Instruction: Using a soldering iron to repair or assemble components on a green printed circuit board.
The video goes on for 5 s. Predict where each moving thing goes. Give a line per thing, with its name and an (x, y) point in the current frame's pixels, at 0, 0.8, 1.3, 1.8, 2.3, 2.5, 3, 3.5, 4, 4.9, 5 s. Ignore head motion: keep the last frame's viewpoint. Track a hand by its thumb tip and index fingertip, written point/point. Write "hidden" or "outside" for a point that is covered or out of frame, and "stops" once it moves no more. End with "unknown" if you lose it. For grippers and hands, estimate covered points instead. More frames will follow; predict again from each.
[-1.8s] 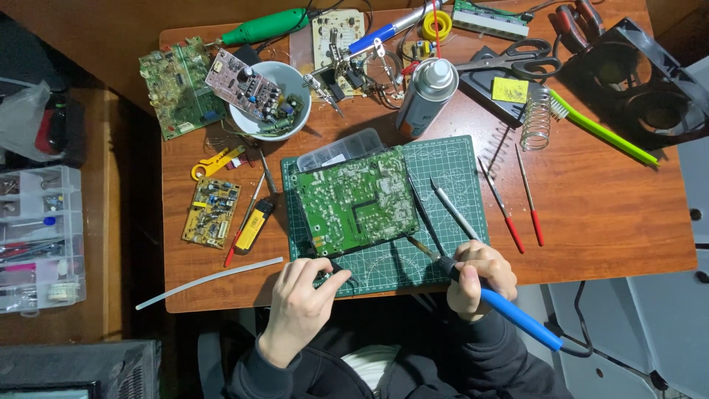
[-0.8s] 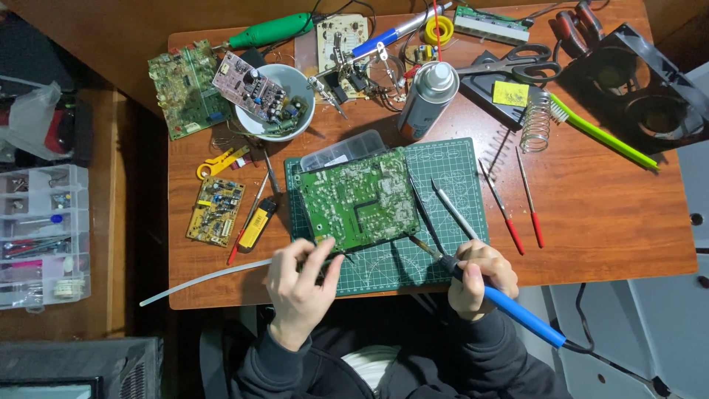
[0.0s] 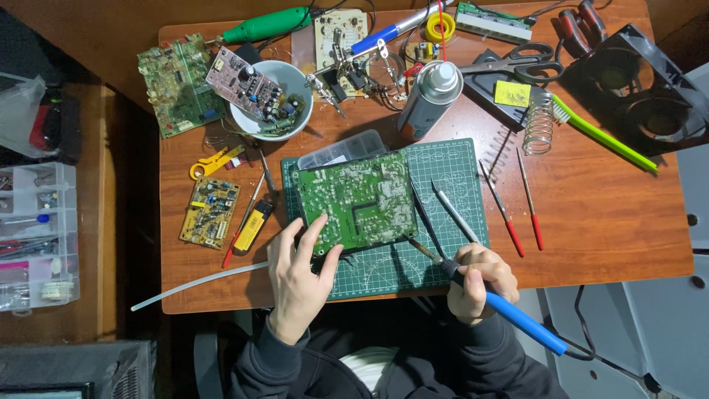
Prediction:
blue-handled soldering iron: (489, 297) (482, 295) (505, 296) (508, 289) (507, 293) (493, 296) (478, 291) (479, 292) (475, 290) stops
right hand: (471, 269)/(464, 276) (465, 267)/(458, 273) (498, 272)/(484, 272) (497, 257)/(485, 264) (495, 264)/(483, 267) (479, 270)/(466, 272) (464, 263)/(456, 269) (466, 266)/(457, 271) (463, 262)/(455, 269) (463, 267)/(454, 273) (459, 267)/(452, 271)

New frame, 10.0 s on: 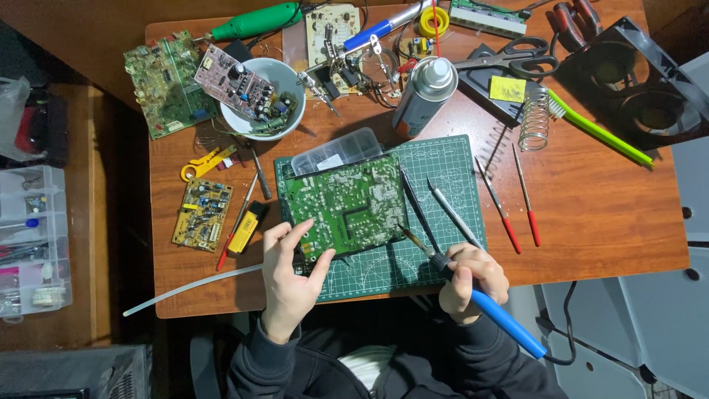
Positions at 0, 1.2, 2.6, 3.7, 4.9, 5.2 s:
right hand: (462, 267)/(453, 271) (462, 270)/(453, 273) (464, 272)/(454, 276) (458, 275)/(450, 275) (474, 289)/(459, 279) (468, 280)/(453, 275)

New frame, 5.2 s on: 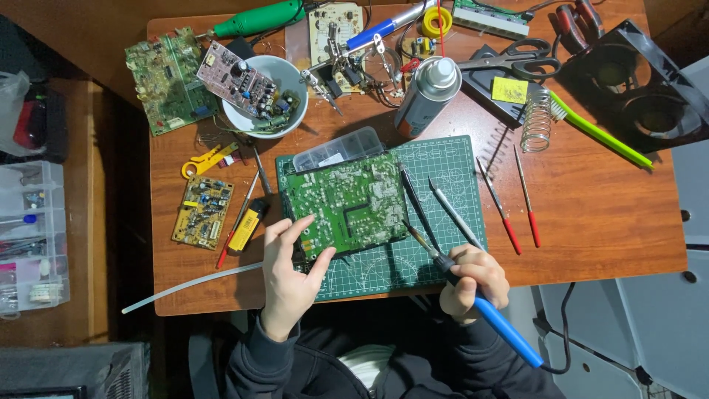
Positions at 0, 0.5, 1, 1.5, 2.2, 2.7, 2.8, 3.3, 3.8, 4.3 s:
right hand: (469, 280)/(454, 275) (467, 274)/(454, 272) (465, 268)/(451, 269) (466, 268)/(452, 268) (465, 265)/(451, 264) (474, 270)/(458, 269) (475, 272)/(459, 270) (468, 273)/(457, 275) (459, 271)/(451, 272) (453, 268)/(446, 270)

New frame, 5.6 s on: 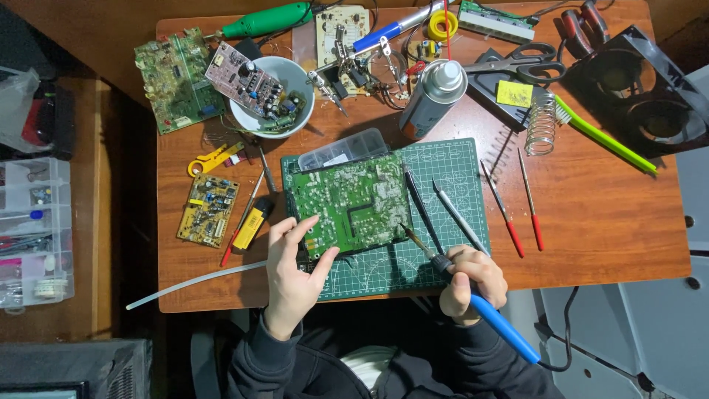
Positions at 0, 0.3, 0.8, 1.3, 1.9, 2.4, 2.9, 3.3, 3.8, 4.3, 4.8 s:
blue-handled soldering iron: (471, 295) (472, 296) (477, 293) (474, 291) (469, 294) (485, 300) (480, 297) (478, 295) (482, 299) (472, 297) (477, 305)
right hand: (460, 274)/(450, 276) (463, 276)/(454, 277) (469, 272)/(459, 271) (464, 270)/(453, 270) (459, 272)/(449, 273) (477, 278)/(465, 278) (469, 275)/(459, 278) (467, 271)/(457, 274) (473, 276)/(462, 279) (460, 274)/(450, 276) (463, 279)/(455, 283)

